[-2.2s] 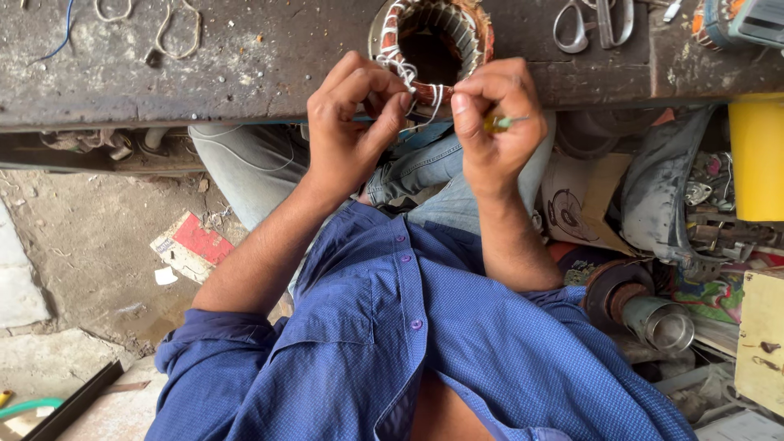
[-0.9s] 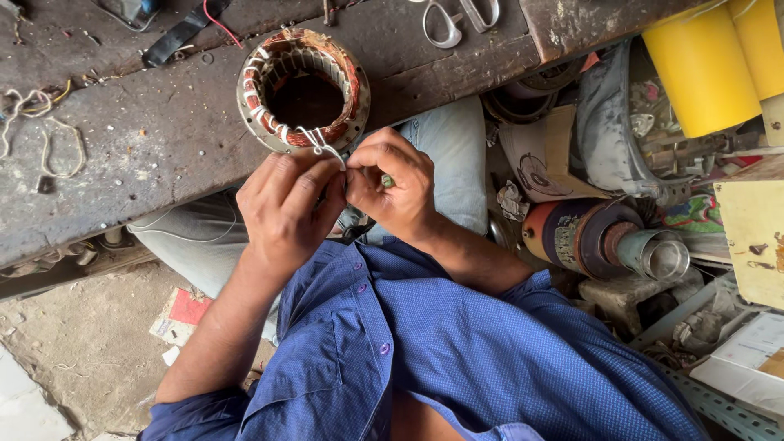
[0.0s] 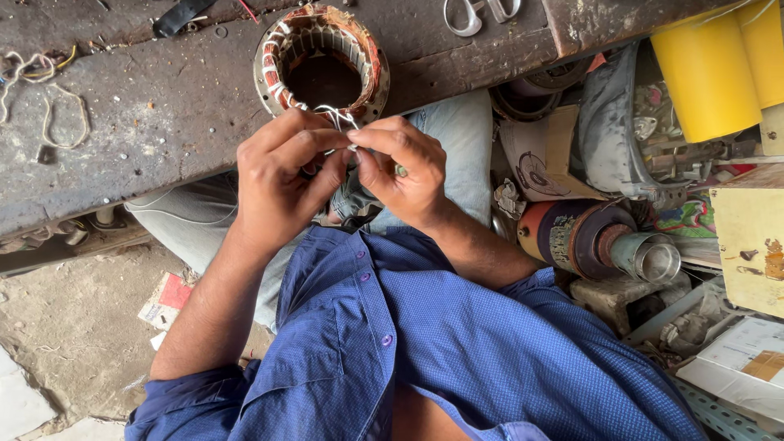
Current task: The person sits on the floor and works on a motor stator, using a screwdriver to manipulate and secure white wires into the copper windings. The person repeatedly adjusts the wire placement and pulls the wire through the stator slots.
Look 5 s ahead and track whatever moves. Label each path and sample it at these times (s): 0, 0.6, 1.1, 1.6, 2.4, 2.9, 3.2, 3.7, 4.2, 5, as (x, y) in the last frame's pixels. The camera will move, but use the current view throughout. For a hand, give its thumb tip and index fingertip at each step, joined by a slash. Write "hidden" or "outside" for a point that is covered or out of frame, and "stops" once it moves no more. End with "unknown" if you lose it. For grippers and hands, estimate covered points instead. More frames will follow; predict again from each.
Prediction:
yellow-handled screwdriver: (401, 170) (409, 165) (408, 167) (408, 163) (396, 185) (394, 162) (385, 161) (406, 109) (374, 149) (392, 142)
white binding wire: (343, 121) (351, 130) (345, 128) (351, 134) (340, 129) (333, 135) (334, 133) (334, 107) (328, 129) (322, 122)
left hand: (346, 155)/(343, 140) (347, 153)/(346, 139) (338, 154)/(338, 140) (339, 158)/(332, 142) (331, 169)/(329, 163) (328, 151)/(309, 147) (325, 156)/(318, 152) (262, 125)/(251, 102) (264, 147)/(256, 81) (312, 142)/(303, 115)
right hand: (354, 147)/(356, 133) (368, 151)/(378, 147) (369, 154)/(376, 136) (368, 144)/(379, 127) (365, 178)/(368, 170) (351, 148)/(357, 140) (343, 141)/(353, 134) (366, 94)/(374, 84) (328, 145)/(339, 116) (349, 129)/(355, 115)

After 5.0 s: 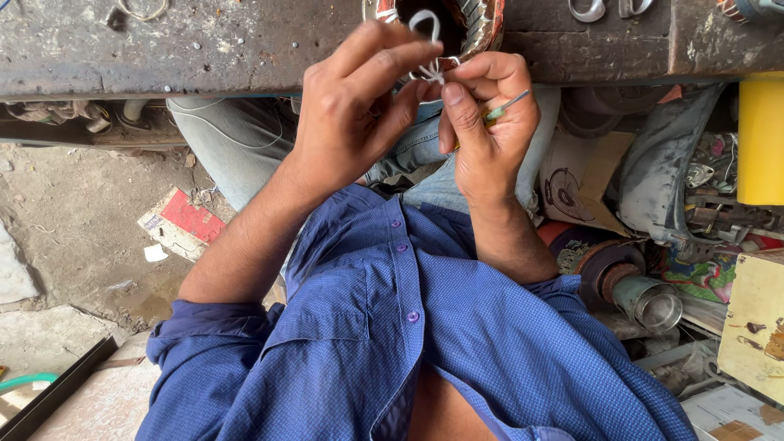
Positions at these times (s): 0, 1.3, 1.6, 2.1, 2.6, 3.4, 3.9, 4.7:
yellow-handled screwdriver: (492, 114) (470, 142) (473, 143) (494, 125) (509, 100) (485, 105) (487, 109) (481, 115)
white binding wire: (432, 69) (432, 68) (435, 69) (436, 62) (448, 56) (450, 73) (446, 78) (441, 76)
left hand: (417, 86)/(427, 53) (423, 94)/(417, 88) (419, 99)/(419, 91) (423, 94)/(427, 77) (421, 94)/(424, 69) (437, 84)/(431, 68) (427, 84)/(424, 69) (434, 79)/(432, 51)
right hand: (453, 86)/(464, 72) (426, 105)/(448, 95) (431, 106)/(452, 93) (449, 92)/(456, 82) (439, 85)/(461, 73) (441, 77)/(461, 72) (441, 80)/(460, 76) (435, 80)/(452, 78)

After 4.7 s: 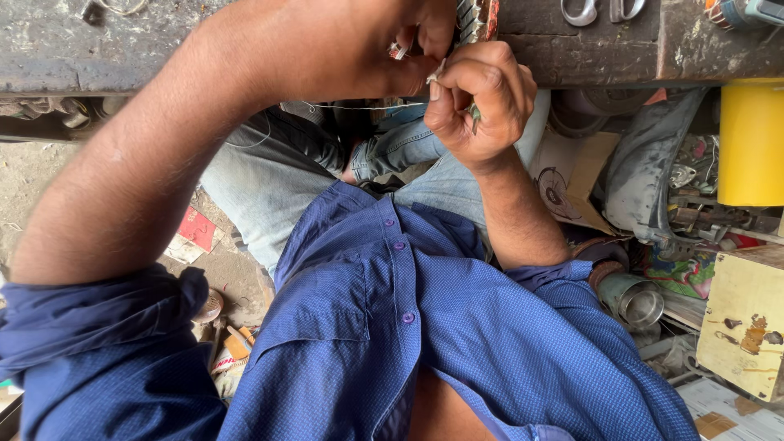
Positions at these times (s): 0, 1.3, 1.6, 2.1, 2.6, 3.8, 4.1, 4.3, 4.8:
yellow-handled screwdriver: (475, 114) (478, 108) (475, 104) (480, 106) (485, 106) (485, 99) stops
white binding wire: (435, 75) (438, 65) (433, 65) (436, 76) (440, 66) (437, 69) (440, 65) (443, 62) (448, 59)
right hand: (429, 79)/(446, 76) (409, 89)/(446, 65) (406, 81)/(444, 65) (421, 106)/(448, 64) (433, 73)/(452, 70) (433, 67)/(454, 58) (431, 64)/(449, 60) (438, 65)/(451, 63) (442, 66)/(461, 58)

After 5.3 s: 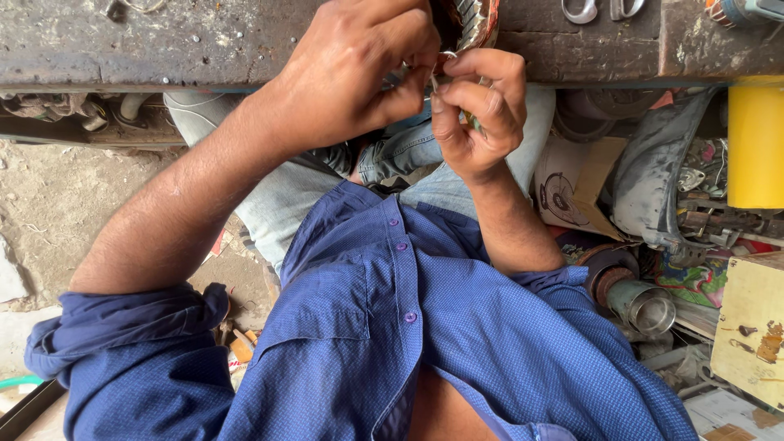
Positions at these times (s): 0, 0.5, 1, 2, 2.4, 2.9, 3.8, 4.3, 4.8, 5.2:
yellow-handled screwdriver: (475, 121) (473, 144) (469, 139) (477, 166) (469, 170) (469, 134) (507, 136) hidden hidden hidden
white binding wire: (437, 74) (438, 66) (429, 74) (447, 102) (436, 89) (433, 82) (397, 107) (370, 86) (371, 86) (392, 72)
left hand: (414, 78)/(407, 63) (410, 87)/(402, 76) (404, 90)/(398, 82) (425, 124)/(433, 92) (421, 137)/(431, 105) (429, 142)/(432, 103) (389, 157)/(373, 154) (345, 132)/(334, 131) (348, 131)/(342, 128) (306, 98)/(291, 85)
right hand: (434, 93)/(449, 85) (433, 101)/(439, 100) (428, 102)/(440, 91) (497, 127)/(478, 142) (477, 126)/(459, 137) (436, 118)/(431, 113) (490, 108)/(481, 117) (778, 29)/(764, 48) unknown

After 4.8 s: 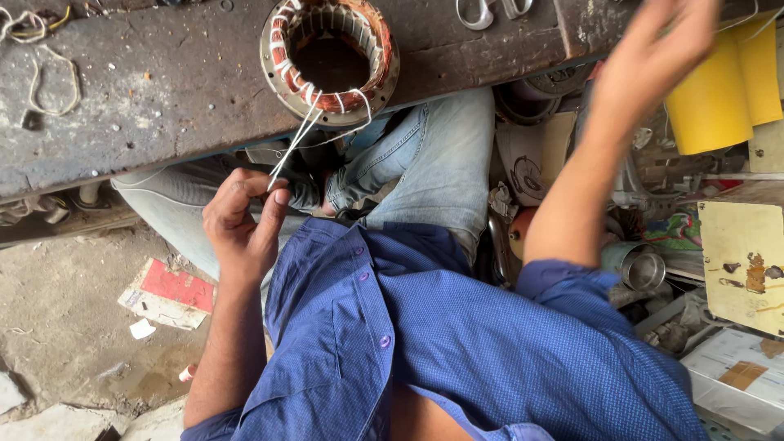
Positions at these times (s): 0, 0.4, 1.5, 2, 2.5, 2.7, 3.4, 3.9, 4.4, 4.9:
yellow-handled screwdriver: hidden hidden hidden hidden (412, 151) (410, 144) hidden hidden outside outside
white binding wire: (294, 142) (307, 127) (313, 129) (329, 135) (338, 130) (321, 132) (294, 100) (242, 72) (244, 115) (289, 156)
left hand: (286, 187)/(279, 186) (231, 172)/(213, 164) (311, 155)/(306, 151) (334, 139)/(293, 107) (268, 126)/(265, 123) (323, 143)/(288, 127) (278, 97)/(264, 73) (194, 66)/(187, 33) (229, 173)/(176, 42) (217, 192)/(177, 70)

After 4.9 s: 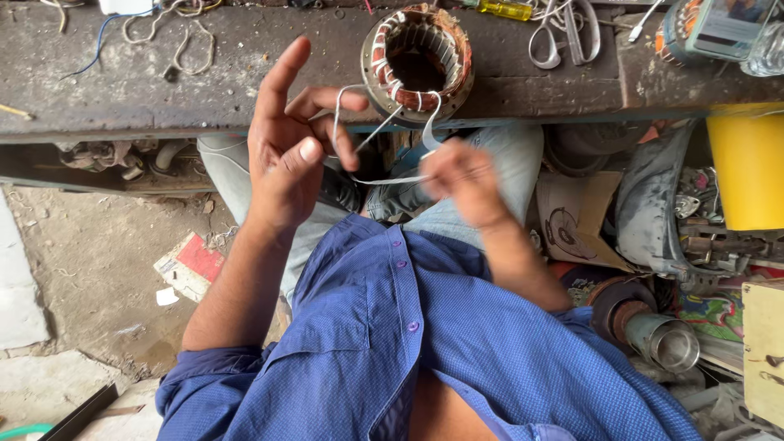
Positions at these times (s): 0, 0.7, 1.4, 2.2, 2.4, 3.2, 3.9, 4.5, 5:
white binding wire: (371, 135) (426, 139) (364, 137) (360, 142) (365, 159) (360, 138) (374, 118) (472, 122) hidden
left hand: (317, 145)/(301, 47) (365, 299)/(381, 138) (308, 178)/(329, 72) (325, 156)/(315, 130) (326, 173)/(307, 133) (305, 131)/(320, 110) (352, 120)/(351, 119) (392, 136)/(399, 65) (395, 117)/(377, 54)
right hand: (457, 155)/(440, 172) (389, 196)/(395, 149) (369, 196)/(359, 185) (379, 152)/(386, 125) (377, 141)/(385, 117) (335, 210)/(329, 198) (396, 165)/(407, 138) (539, 142)/(517, 151) unknown

